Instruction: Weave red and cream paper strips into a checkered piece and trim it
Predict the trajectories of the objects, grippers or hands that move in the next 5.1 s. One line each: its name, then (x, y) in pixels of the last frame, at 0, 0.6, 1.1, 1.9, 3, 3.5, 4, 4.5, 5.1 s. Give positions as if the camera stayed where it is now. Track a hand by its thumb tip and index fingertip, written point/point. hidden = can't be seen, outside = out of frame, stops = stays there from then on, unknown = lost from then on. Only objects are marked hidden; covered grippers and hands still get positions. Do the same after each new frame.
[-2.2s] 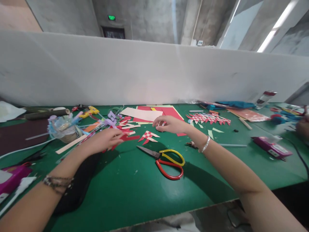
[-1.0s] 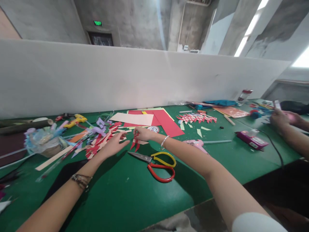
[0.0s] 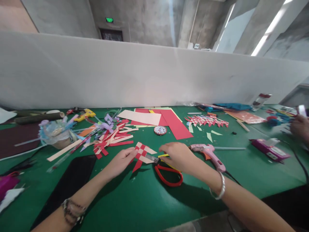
red and cream woven paper fish: (141, 153) (143, 156) (141, 157) (149, 169) (150, 168) (149, 166) (148, 166) (148, 165) (146, 163)
scissors with red and yellow handles: (158, 162) (156, 167) (151, 159) (143, 148) stops
left hand: (141, 150)/(143, 156) (144, 161)/(146, 161) (141, 163)/(144, 154) (149, 169)/(151, 169) (149, 166)/(142, 174) (149, 165)/(142, 174) (149, 164)/(143, 173) (147, 161)/(143, 171) (145, 162)/(148, 167)
right hand: (161, 158)/(162, 156) (163, 171)/(159, 165) unknown

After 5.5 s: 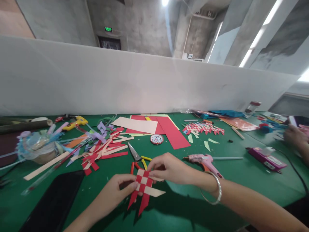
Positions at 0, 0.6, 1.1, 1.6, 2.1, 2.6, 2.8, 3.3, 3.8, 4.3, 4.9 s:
red and cream woven paper fish: (144, 182) (162, 173) (150, 182) stops
scissors with red and yellow handles: (139, 160) (139, 162) (132, 161) stops
small round box of googly eyes: (157, 139) (157, 139) (155, 139) (159, 134) (156, 129) (160, 132) stops
left hand: (140, 181)/(144, 187) (128, 188)/(132, 182) (119, 177)/(119, 172) (119, 178)/(118, 174) (128, 174)/(130, 171) (128, 176)/(131, 174) stops
right hand: (149, 175)/(147, 177) (169, 170)/(167, 174) (159, 148)/(156, 146) (164, 139)/(163, 138) (161, 134)/(161, 133) (165, 139)/(163, 138) (167, 142)/(165, 142) (169, 141)/(166, 142) (170, 140)/(168, 143) (170, 137)/(168, 138) (165, 138)/(165, 136)

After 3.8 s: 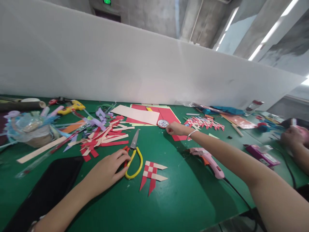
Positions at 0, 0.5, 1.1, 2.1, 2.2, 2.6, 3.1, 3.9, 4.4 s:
left hand: (129, 164)/(132, 164) (129, 164)/(132, 164) (130, 165)/(132, 164) (128, 165)/(132, 163) (129, 165)/(132, 163) (130, 164)/(132, 163) (150, 172)/(148, 169) (142, 171)/(141, 174) (139, 165)/(137, 167)
right hand: (171, 132)/(169, 135) (171, 129)/(168, 130) (165, 130)/(165, 127) (164, 133)/(162, 133) (164, 133)/(162, 134) (162, 134)/(163, 134) (152, 170)/(151, 171) (208, 158)/(204, 157) (216, 163)/(213, 164)

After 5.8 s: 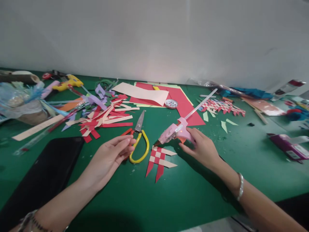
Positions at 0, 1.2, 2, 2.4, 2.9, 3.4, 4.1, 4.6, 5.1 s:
pink hot glue gun: (179, 131) (178, 133) (199, 122) (203, 128) stops
tiny googly eye: hidden hidden hidden hidden (151, 165) (150, 162) (160, 151) (156, 147) hidden
left hand: (129, 140)/(129, 138) (152, 170)/(156, 173) (151, 171)/(156, 175) (150, 161)/(150, 166) (155, 166)/(153, 174) (152, 164)/(156, 168) (153, 170)/(162, 166) (155, 178)/(165, 181) (155, 179)/(165, 182)
right hand: (181, 142)/(183, 130) (181, 141)/(183, 131) (196, 133)/(200, 129) (202, 132)/(205, 126) (155, 172)/(147, 167) (156, 166)/(149, 165) (165, 155)/(159, 155) (158, 149)/(155, 149) (158, 150)/(155, 149)

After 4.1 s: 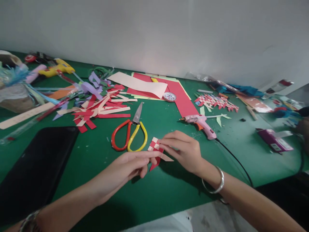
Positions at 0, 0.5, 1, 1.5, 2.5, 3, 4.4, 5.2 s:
left hand: (151, 159)/(160, 156) (153, 166)/(163, 169) (153, 167)/(163, 170) (153, 167)/(163, 171) (146, 166)/(157, 162) (144, 164)/(152, 157) (144, 164)/(152, 158) (143, 157)/(147, 149)
right hand: (163, 145)/(158, 145) (156, 140)/(153, 140) (156, 141)/(152, 140) (157, 140)/(152, 141) (161, 141)/(154, 140) (166, 142)/(158, 144) (167, 140)/(158, 140) (169, 153)/(166, 150)

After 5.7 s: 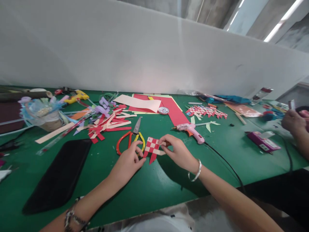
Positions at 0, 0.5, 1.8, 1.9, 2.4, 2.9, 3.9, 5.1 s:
red and cream woven paper fish: (153, 146) (156, 136) (156, 132) (156, 132) (156, 132) (155, 132) (155, 133) (153, 141)
tiny googly eye: (150, 139) (150, 132) hidden hidden hidden hidden hidden hidden
left hand: (145, 157)/(144, 145) (159, 143)/(155, 144) (152, 131)/(149, 133) (151, 131)/(149, 133) (150, 131)/(148, 134) (149, 130)/(147, 134) (149, 130)/(148, 135) (153, 134)/(153, 135)
right hand: (164, 146)/(160, 147) (167, 131)/(162, 124) (164, 133)/(168, 138) (164, 133)/(167, 138) (164, 134)/(168, 139) (163, 133)/(168, 139) (163, 135)/(167, 141) (159, 139)/(160, 142)

